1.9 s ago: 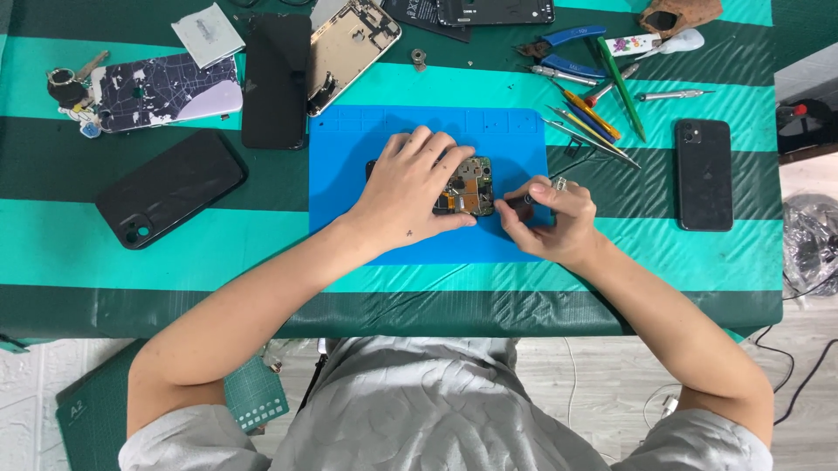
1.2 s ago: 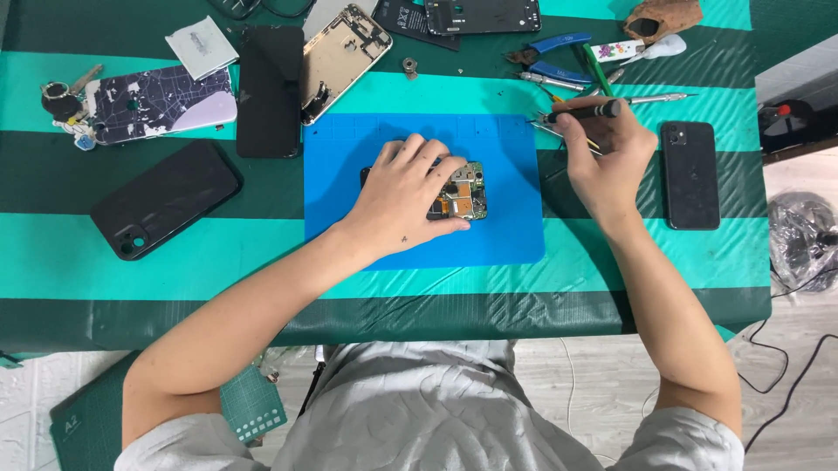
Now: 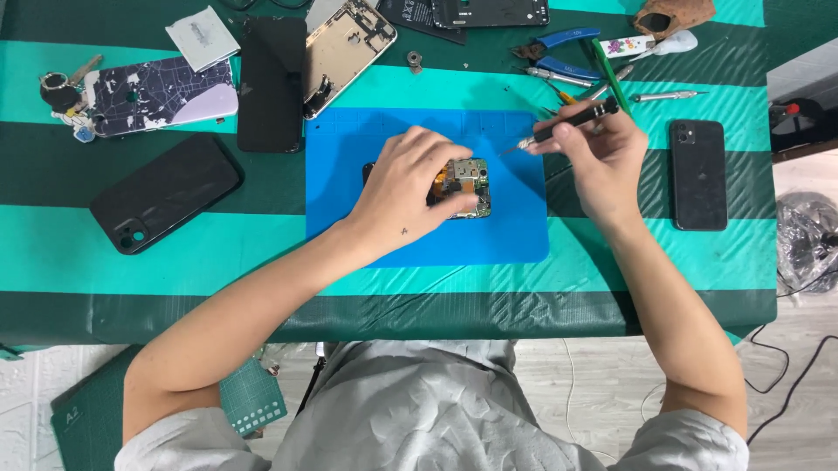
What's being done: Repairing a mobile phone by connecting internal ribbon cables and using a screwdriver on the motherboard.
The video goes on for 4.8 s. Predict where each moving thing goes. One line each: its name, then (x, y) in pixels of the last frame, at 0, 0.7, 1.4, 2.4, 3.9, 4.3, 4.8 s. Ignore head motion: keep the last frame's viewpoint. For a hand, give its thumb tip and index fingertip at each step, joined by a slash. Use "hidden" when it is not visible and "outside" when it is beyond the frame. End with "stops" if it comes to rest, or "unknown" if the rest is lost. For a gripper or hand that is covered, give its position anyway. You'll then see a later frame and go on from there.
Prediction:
black and silver precision screwdriver: (563, 126) (544, 154) (525, 143) (537, 100) (527, 113) stops
left hand: (477, 201)/(468, 158) (477, 184)/(474, 190) (464, 163)/(461, 172) (477, 127)/(477, 127) (474, 137)/(479, 121) (475, 144)/(488, 115) (478, 158)/(487, 96)
right hand: (555, 124)/(555, 111) (535, 156)/(536, 143) (488, 160)/(505, 135) (511, 118)/(586, 76) (507, 139)/(580, 77) (510, 137)/(587, 71) (520, 137)/(597, 77)

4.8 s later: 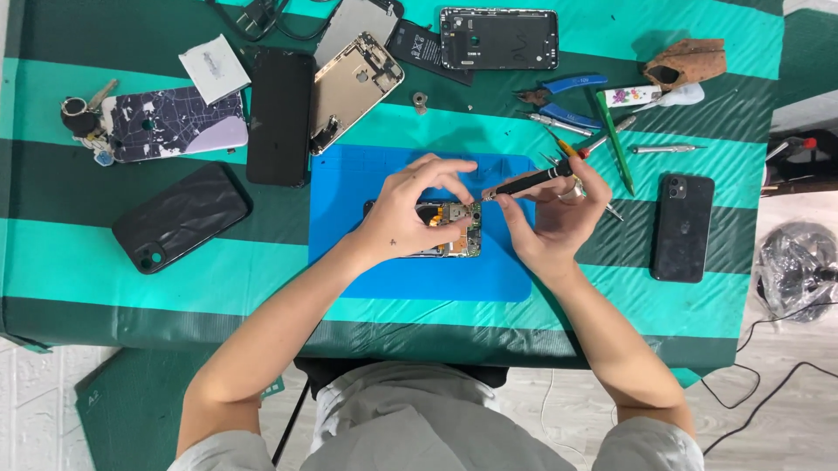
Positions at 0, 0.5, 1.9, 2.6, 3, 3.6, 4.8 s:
black and silver precision screwdriver: (525, 182) (521, 190) (510, 206) (508, 196) (507, 196) (494, 189) (487, 189)
left hand: (469, 220)/(481, 172) (470, 212)/(475, 165) (467, 209)/(470, 159) (463, 210)/(470, 151) (464, 212)/(469, 149) stops
right hand: (512, 198)/(587, 161) (504, 204)/(575, 171) (485, 213)/(545, 194) (483, 204)/(542, 180) (485, 205)/(541, 181) (484, 202)/(522, 172) (474, 203)/(506, 170)

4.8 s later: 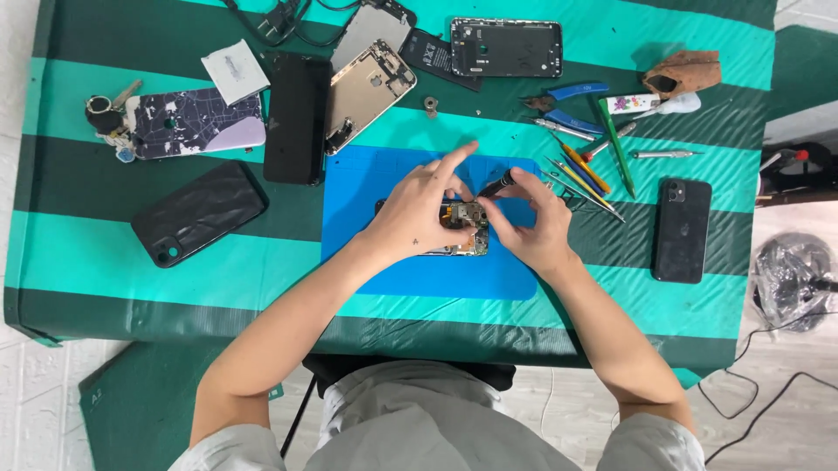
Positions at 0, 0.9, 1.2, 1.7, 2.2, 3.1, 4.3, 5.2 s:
black and silver precision screwdriver: (495, 187) (493, 187) (495, 186) (493, 188) (491, 188) (476, 202) stops
left hand: (472, 231)/(475, 144) (472, 231)/(476, 145) (474, 229)/(476, 145) (472, 231)/(476, 147) (471, 230)/(475, 146) (468, 231)/(477, 148) (451, 206)/(472, 143) (454, 207)/(474, 150)
right hand: (482, 201)/(515, 169) (482, 200)/(512, 170) (481, 199)/(512, 168) (479, 200)/(512, 169) (478, 197)/(506, 168) (470, 208)/(478, 197) (474, 201)/(490, 186) (479, 198)/(483, 186)

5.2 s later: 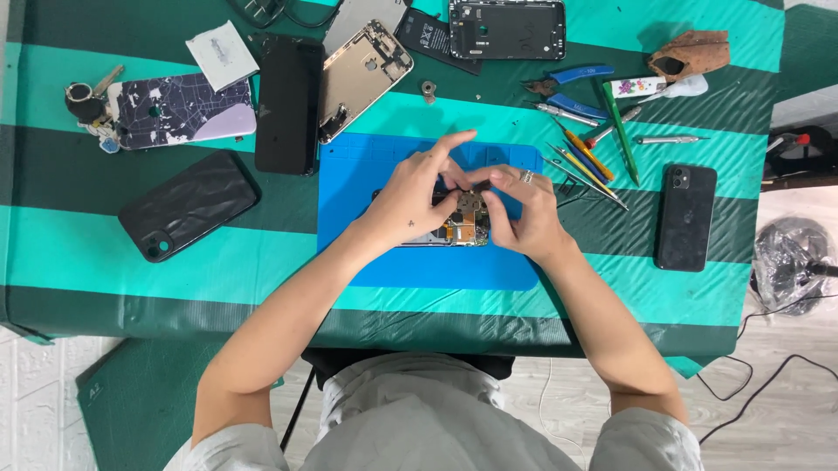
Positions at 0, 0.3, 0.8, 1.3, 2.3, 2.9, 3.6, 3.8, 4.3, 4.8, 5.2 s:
left hand: (454, 197)/(475, 137) (453, 198)/(473, 138) (456, 195)/(477, 138) (456, 195)/(477, 138) (456, 195)/(475, 141) (456, 195)/(476, 141) (457, 195)/(474, 142) (455, 194)/(474, 144) (456, 194)/(477, 142) (463, 197)/(472, 178) (469, 191)/(470, 182)
right hand: (480, 188)/(484, 174) (477, 189)/(488, 176) (481, 191)/(483, 179) (476, 189)/(490, 178) (477, 188)/(481, 172) (477, 184)/(481, 165) (485, 186)/(481, 169) (488, 186)/(482, 171) (474, 194)/(476, 179) (509, 221)/(491, 175) (495, 195)/(497, 165)

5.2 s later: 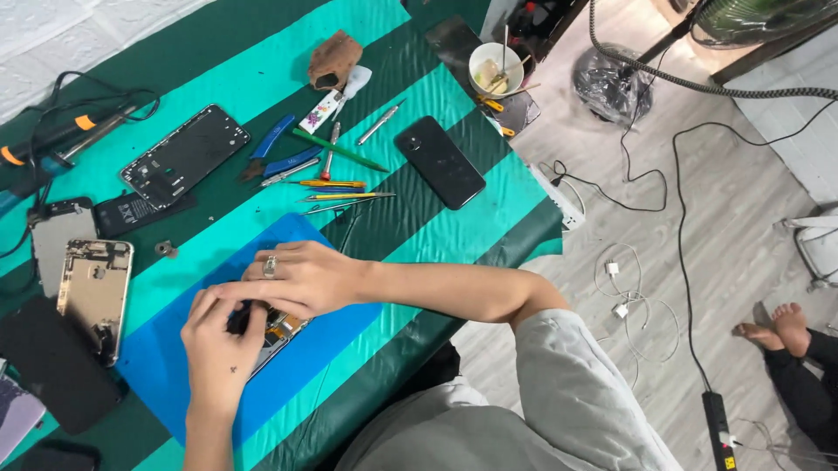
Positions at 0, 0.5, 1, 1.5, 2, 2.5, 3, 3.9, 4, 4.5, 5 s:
black and silver precision screwdriver: hidden hidden (267, 224) (266, 208) (268, 202) (267, 205) (253, 239) (256, 245) (258, 244) (256, 252) (249, 250)
left hand: (255, 301)/(252, 293) (243, 306)/(244, 306) (238, 310)/(246, 308) (241, 310)/(253, 309) (240, 309)/(252, 310) (232, 306)/(241, 302) (245, 309)/(249, 300) (224, 313)/(220, 306) (224, 311)/(216, 307) (222, 302)/(213, 307) (218, 302)/(198, 307)
right hand: (258, 298)/(220, 288) (244, 300)/(228, 285) (265, 223)/(257, 177) (261, 213)/(257, 172) (269, 205)/(251, 172) (266, 209)/(247, 175) (251, 244)/(237, 200) (253, 250)/(248, 200) (253, 251)/(253, 201) (249, 267)/(259, 208) (244, 275)/(245, 203)

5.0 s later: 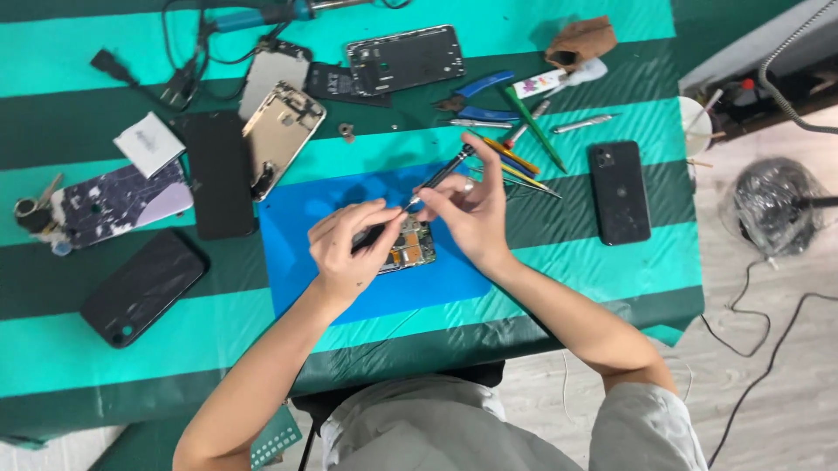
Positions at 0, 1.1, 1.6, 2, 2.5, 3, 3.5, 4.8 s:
black and silver precision screwdriver: (439, 177) (429, 197) (426, 198) (425, 200) (425, 200) (426, 200) (423, 200) hidden
left hand: (405, 208)/(394, 204) (407, 222)/(406, 210) (408, 222)/(406, 214) (408, 223)/(406, 214) (409, 223)/(406, 214) (410, 223)/(406, 215) (409, 223)/(404, 218) (432, 235)/(431, 221)
right hand: (420, 196)/(463, 135) (423, 208)/(419, 172) (421, 205)/(412, 173) (422, 208)/(411, 176) (421, 208)/(410, 177) (423, 206)/(411, 178) (419, 206)/(409, 177) (432, 213)/(431, 183)

